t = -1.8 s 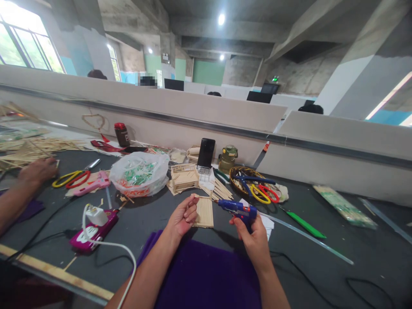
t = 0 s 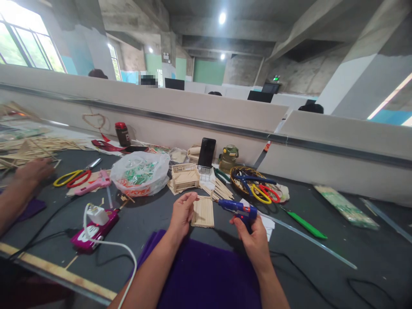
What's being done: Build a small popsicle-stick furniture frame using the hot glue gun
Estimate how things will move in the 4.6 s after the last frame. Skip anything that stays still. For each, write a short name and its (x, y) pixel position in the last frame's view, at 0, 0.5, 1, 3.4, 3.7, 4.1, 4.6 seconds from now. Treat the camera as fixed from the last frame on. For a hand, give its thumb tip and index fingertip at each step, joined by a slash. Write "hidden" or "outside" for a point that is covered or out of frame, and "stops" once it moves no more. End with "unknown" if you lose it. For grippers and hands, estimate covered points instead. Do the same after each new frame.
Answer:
left hand: (197, 195)/(197, 196) (199, 199)/(200, 204) (200, 199)/(201, 204) (203, 204)/(205, 204) stops

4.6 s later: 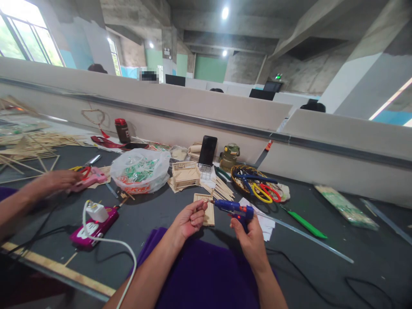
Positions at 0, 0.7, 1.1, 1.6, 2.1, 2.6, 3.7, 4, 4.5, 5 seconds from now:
blue hot glue gun: (237, 209) (260, 212) (262, 215) stops
short thin wooden stick: (207, 202) (210, 204) (214, 212) (217, 214) (217, 213) (217, 214) (217, 216) stops
left hand: (203, 202)/(204, 203) (212, 204)/(210, 201) (214, 213)/(216, 209) (215, 216)/(217, 213) (214, 216)/(217, 212) (214, 216)/(215, 214) stops
right hand: (233, 219)/(236, 211) (257, 216)/(260, 215) (262, 221)/(266, 222) (232, 215)/(227, 213) (226, 218)/(219, 215) (224, 219)/(218, 215) (224, 219)/(218, 217) stops

